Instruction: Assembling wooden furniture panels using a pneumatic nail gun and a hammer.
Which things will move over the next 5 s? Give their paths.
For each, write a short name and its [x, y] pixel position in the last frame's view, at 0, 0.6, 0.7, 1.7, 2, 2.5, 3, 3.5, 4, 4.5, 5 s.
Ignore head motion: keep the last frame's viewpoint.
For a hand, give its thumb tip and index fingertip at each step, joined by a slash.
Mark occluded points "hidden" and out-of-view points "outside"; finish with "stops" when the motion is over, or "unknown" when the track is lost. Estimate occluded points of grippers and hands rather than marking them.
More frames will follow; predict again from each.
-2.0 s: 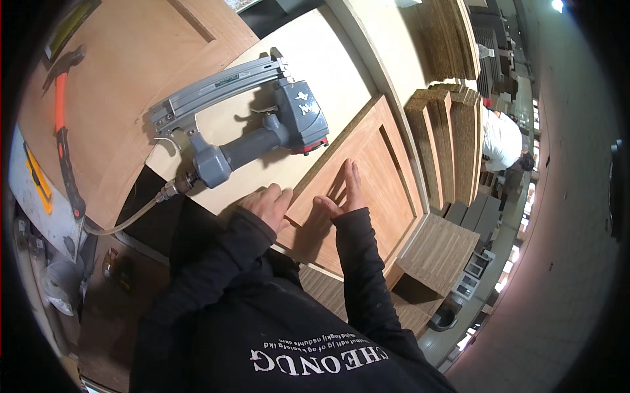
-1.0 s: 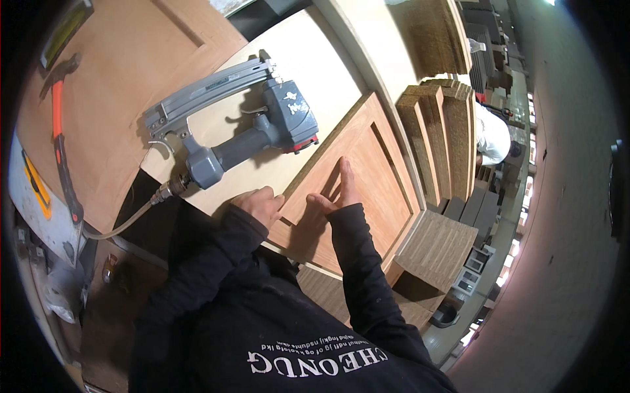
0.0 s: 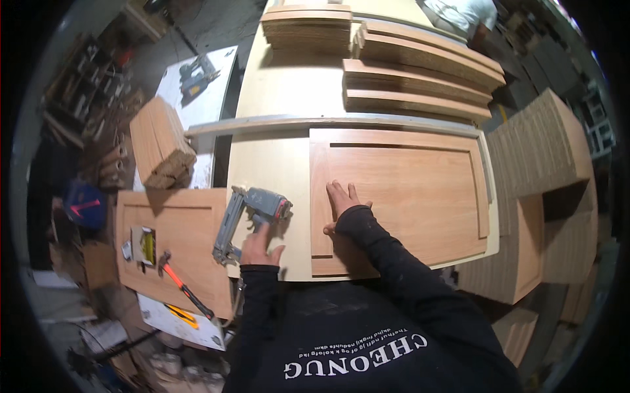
grey pneumatic nail gun: [252, 218] [235, 193] [254, 170] [296, 139] [283, 132] [280, 136] [277, 141] [279, 141] [284, 169] [290, 189] [289, 199]
left hand: [283, 249]/[268, 225] [244, 212]/[238, 204] [264, 183]/[262, 177] [300, 153]/[297, 149] [289, 144]/[284, 140] [285, 148]/[279, 144] [285, 153]/[277, 150] [285, 155]/[278, 152] [292, 186]/[289, 180] [291, 209]/[296, 198] [292, 218]/[296, 204]
right hand: [327, 231]/[333, 185] [322, 237]/[326, 186] [323, 232]/[327, 186] [316, 230]/[322, 190] [316, 232]/[324, 185] [318, 232]/[324, 185] [325, 222]/[327, 186] [324, 224]/[327, 185] [319, 234]/[328, 185] [329, 206]/[329, 188] [329, 206]/[329, 187]

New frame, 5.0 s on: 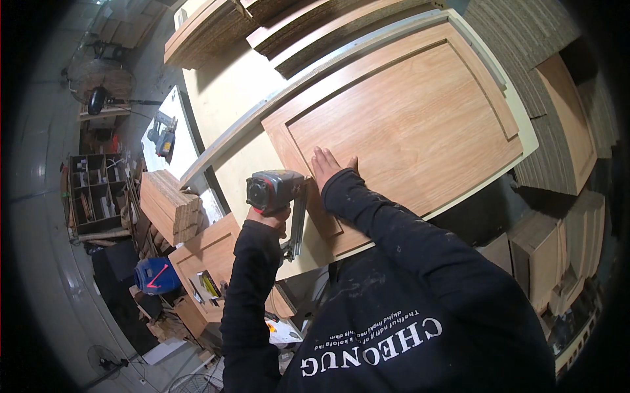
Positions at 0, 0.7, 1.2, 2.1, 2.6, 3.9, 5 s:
grey pneumatic nail gun: [279, 195] [263, 200] [265, 200] [289, 246] [278, 253] [305, 256] [296, 259]
left hand: [287, 212]/[286, 196] [272, 213]/[271, 206] [276, 210]/[275, 204] [297, 264]/[290, 245] [292, 268]/[283, 252] [310, 269]/[315, 245] [305, 273]/[296, 255]
right hand: [325, 178]/[317, 158] [326, 207]/[319, 158] [326, 206]/[320, 158] [323, 210]/[318, 177] [316, 195]/[318, 174] [314, 185]/[306, 143] [316, 183]/[309, 142]

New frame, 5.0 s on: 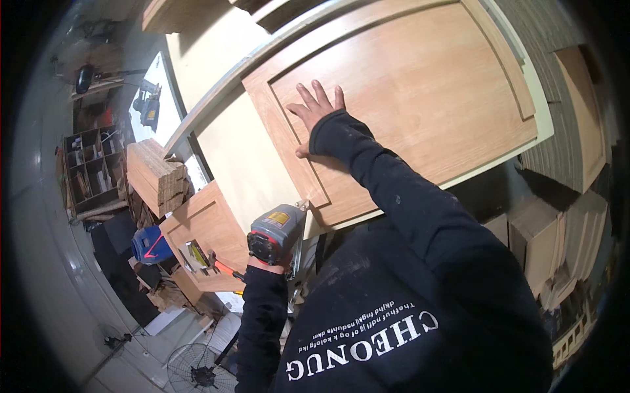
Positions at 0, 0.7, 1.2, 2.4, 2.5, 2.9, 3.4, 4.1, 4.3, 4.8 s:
grey pneumatic nail gun: [280, 233] [258, 206] [258, 215] stops
long wooden strip: outside outside outside outside outside outside outside outside [441, 18] [455, 177]
left hand: [289, 247]/[280, 228] [288, 211]/[260, 197] [342, 193]/[318, 182] [329, 204]/[311, 189] [330, 206]/[312, 190] [330, 212]/[317, 197] [275, 59]/[261, 46] [307, 51]/[286, 38] [362, 133]/[342, 108] [323, 237]/[316, 210]
right hand: [301, 150]/[294, 104] [308, 172]/[311, 118] [331, 163]/[323, 120] [337, 199]/[318, 163] [337, 200]/[318, 164] [339, 199]/[320, 163] [405, 137]/[409, 107] [400, 139]/[406, 112] [439, 83]/[430, 71] [499, 147]/[503, 141]

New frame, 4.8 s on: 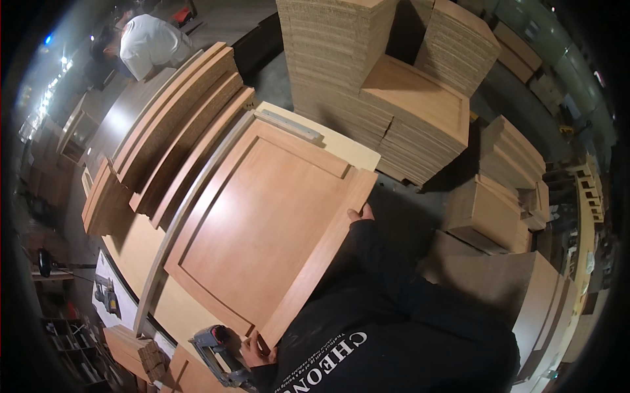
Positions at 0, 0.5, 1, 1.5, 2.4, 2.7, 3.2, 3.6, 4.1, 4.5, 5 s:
long wooden strip: [323, 255] [314, 256] [308, 264] [305, 264] [299, 270] [299, 270] [299, 270] [299, 270] [302, 261] [307, 256] [315, 267]
left hand: [275, 352]/[255, 335] [276, 340]/[260, 338] [276, 336]/[250, 333] [275, 334]/[249, 332] [325, 315]/[329, 315] [327, 316]/[327, 317] [323, 324]/[331, 327] [341, 313]/[349, 316] [261, 338]/[249, 342] [259, 337]/[247, 338] [262, 357]/[253, 355]
right hand: [347, 207]/[351, 199] [364, 164]/[369, 156] [361, 159]/[359, 152] [364, 156]/[360, 148] [350, 277]/[354, 270] [352, 286]/[355, 278] [367, 280]/[371, 275] [362, 262]/[365, 259] [363, 153]/[359, 143] [354, 156]/[350, 150] [353, 174]/[347, 169]

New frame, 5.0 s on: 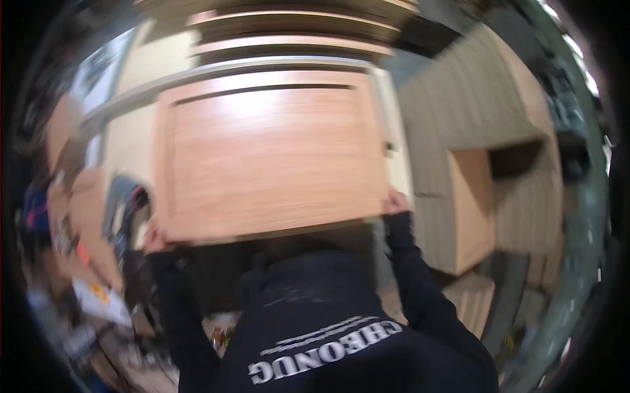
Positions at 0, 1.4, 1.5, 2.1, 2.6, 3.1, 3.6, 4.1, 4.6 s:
long wooden strip: [279, 221] [291, 222] [291, 221] [288, 223] [281, 226] [289, 213] [277, 208] [280, 202] [287, 207]
left hand: [160, 229]/[156, 219] [158, 219]/[156, 211] [158, 218]/[156, 210] [157, 221]/[156, 213] [167, 234]/[162, 226] [175, 218]/[170, 209] [181, 209]/[177, 203] [199, 222]/[181, 207] [198, 226]/[182, 206]
right hand: [385, 198]/[386, 189] [387, 202]/[391, 197] [387, 202]/[391, 196] [388, 202]/[393, 195] [384, 202]/[385, 197] [403, 199]/[405, 192] [318, 195]/[322, 176] [223, 223]/[207, 198] [225, 224]/[210, 198]

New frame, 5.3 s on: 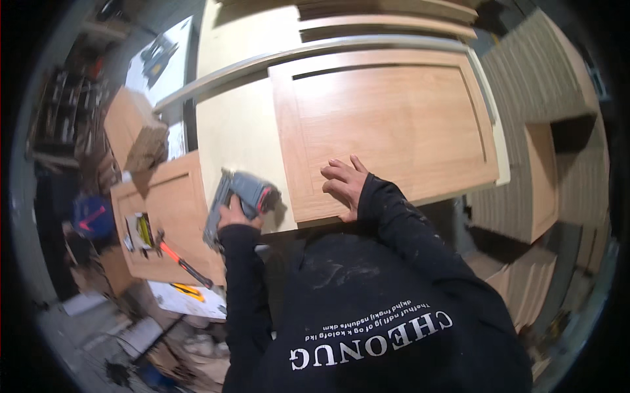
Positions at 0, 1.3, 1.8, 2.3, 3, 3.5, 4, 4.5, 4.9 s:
grey pneumatic nail gun: [239, 201] [279, 223] [260, 235] [260, 228] [336, 262] [482, 192] [476, 184] [479, 180] [491, 174]
left hand: [257, 219]/[236, 198] [280, 239]/[287, 217] [266, 253]/[267, 226] [260, 242]/[265, 222] [349, 266]/[340, 245] [476, 214]/[477, 193] [471, 209]/[473, 183] [474, 204]/[476, 182] [487, 196]/[485, 176]
right hand: [346, 211]/[332, 185] [343, 212]/[327, 188] [343, 214]/[328, 190] [344, 213]/[329, 189] [413, 199]/[413, 153] [483, 183]/[484, 152] [483, 185]/[481, 155] [482, 185]/[481, 155] [482, 184]/[486, 148]

